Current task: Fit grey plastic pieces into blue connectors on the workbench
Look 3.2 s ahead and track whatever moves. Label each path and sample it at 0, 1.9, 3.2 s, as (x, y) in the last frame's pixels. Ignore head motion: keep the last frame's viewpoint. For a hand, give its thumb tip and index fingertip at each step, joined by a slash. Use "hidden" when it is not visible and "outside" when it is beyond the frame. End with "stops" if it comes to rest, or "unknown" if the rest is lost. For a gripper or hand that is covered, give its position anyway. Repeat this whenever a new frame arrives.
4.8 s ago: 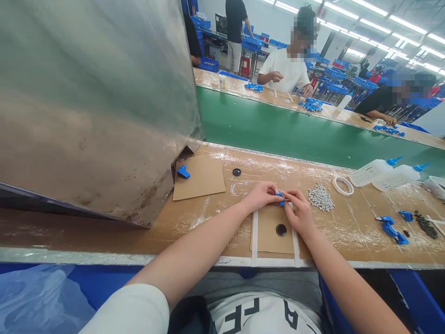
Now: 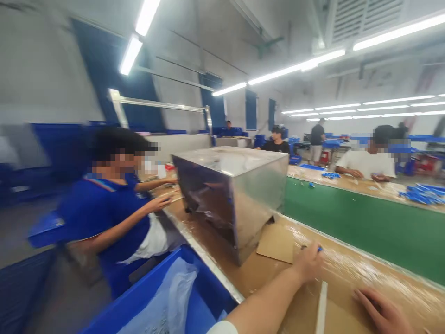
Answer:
left hand: (320, 252)/(321, 253) (216, 203)/(218, 202) (286, 233)/(287, 233)
right hand: (356, 294)/(353, 297) (358, 297)/(353, 293) (352, 273)/(348, 274)

